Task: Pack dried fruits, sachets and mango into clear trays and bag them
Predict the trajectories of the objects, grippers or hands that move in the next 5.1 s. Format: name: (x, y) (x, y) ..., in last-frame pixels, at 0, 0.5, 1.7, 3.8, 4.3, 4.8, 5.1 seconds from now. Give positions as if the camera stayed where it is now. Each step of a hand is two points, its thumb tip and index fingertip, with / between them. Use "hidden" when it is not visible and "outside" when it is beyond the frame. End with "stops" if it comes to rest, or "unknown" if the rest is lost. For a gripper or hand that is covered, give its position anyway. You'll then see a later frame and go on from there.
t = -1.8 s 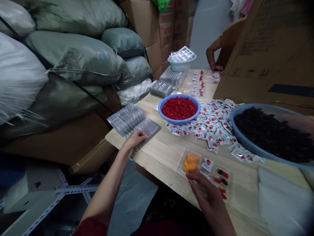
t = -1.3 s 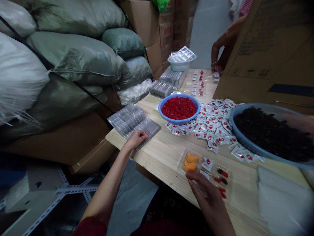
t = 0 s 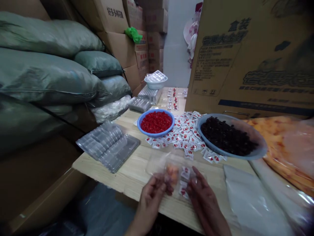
clear tray filled with fruit and sachets: (185, 182) (186, 183) (195, 205) hidden hidden (190, 193) (184, 190)
clear plastic tray lid: (169, 170) (185, 180) (195, 203) hidden hidden (190, 191) (184, 189)
clear plastic bag: (245, 195) (245, 195) (245, 195) (252, 192) (258, 198) (259, 201) (250, 198)
left hand: (162, 184)/(166, 180) (169, 169)/(165, 158) (180, 194)/(183, 185) unknown
right hand: (193, 181)/(193, 168) (204, 194)/(207, 183) (214, 194)/(209, 187) (226, 208)/(234, 219) (231, 210)/(232, 216) (232, 212)/(235, 220) (230, 211)/(232, 218)

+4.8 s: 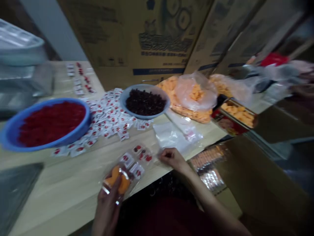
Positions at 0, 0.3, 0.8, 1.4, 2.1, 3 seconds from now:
clear tray filled with fruit and sachets: (128, 172) (119, 177) (133, 187) (141, 184) (152, 168) (156, 169)
clear plastic tray lid: (128, 170) (119, 175) (133, 185) (140, 182) (152, 167) (156, 167)
clear plastic bag: (168, 139) (164, 141) (163, 147) (163, 149) (159, 160) (157, 171)
left hand: (121, 178)/(115, 169) (113, 181)/(110, 171) (126, 197)/(123, 186) (133, 189)/(130, 180) (140, 193)/(138, 178) (143, 192)/(125, 174)
right hand: (158, 158)/(162, 160) (158, 158)/(160, 160) (160, 159)/(160, 160) (155, 161)/(152, 164) (144, 181)/(143, 184) (166, 192)/(154, 182)

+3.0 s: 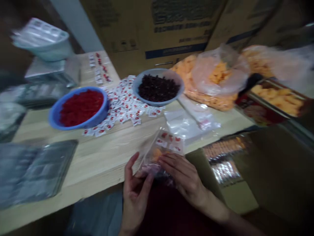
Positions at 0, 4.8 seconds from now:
left hand: (151, 170)/(136, 154) outside
right hand: (173, 174)/(161, 163) (160, 178)/(156, 162)

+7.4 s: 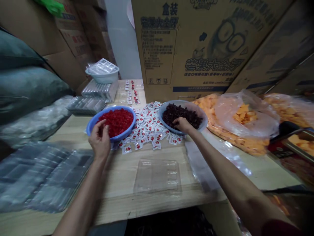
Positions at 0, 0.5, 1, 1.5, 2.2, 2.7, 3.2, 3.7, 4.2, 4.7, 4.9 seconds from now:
red dried fruit piece: (104, 123) (170, 164) (166, 162) stops
dark dried fruit piece: hidden (188, 120) (170, 161) stops
red dried fruit piece: hidden hidden hidden hidden (116, 119) (168, 170) stops
dark dried fruit piece: hidden hidden hidden (189, 119) (175, 154) (172, 169) stops
pinch of red dried fruit: hidden hidden hidden hidden hidden hidden hidden hidden hidden (116, 124) (142, 142)
left hand: (108, 126)/(106, 120) (171, 164)/(172, 165) (139, 138)/(139, 132) (123, 128)/(125, 125) (119, 120)/(119, 119) (170, 170)/(172, 171) (125, 129)/(126, 128) (127, 128)/(130, 125) (126, 128)/(127, 125) (118, 123)/(114, 121) (142, 144)/(141, 139)
right hand: (178, 125)/(174, 123) (188, 122)/(188, 120) (175, 162)/(170, 161) (190, 121)/(188, 120) (178, 152)/(176, 155) (184, 166)/(181, 164) (182, 169)/(178, 166) (181, 180)/(178, 178) (187, 183)/(184, 183) (187, 178)/(185, 177) (188, 176)/(185, 175)

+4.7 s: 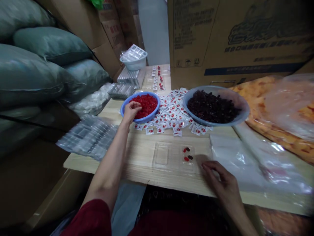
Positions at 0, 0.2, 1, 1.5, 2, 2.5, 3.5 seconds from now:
pinch of red dried fruit: (140, 107) (162, 126) (188, 165) stops
white and red sachet: hidden hidden (178, 132) (171, 130) (175, 148) stops
white and red sachet: hidden hidden hidden (182, 132) (186, 135) (173, 160) (174, 163)
left hand: (142, 106)/(139, 105) (162, 127)/(161, 123) (173, 132)/(179, 130) (172, 134)/(176, 134) (176, 143)/(177, 138) (174, 155)/(178, 151) (175, 158)/(176, 160)
right hand: (205, 168)/(203, 166) (206, 166)/(202, 165) (192, 141)/(188, 140) (184, 134)/(182, 135) (189, 136)/(186, 137) (186, 164)/(182, 161) (207, 171)/(204, 167)

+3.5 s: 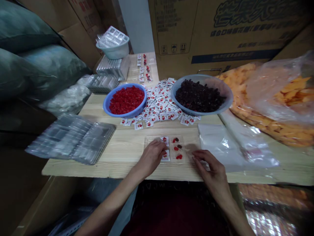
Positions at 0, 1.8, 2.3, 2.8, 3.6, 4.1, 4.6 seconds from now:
orange mango pieces: hidden hidden (313, 94) (309, 88) (154, 151) stops

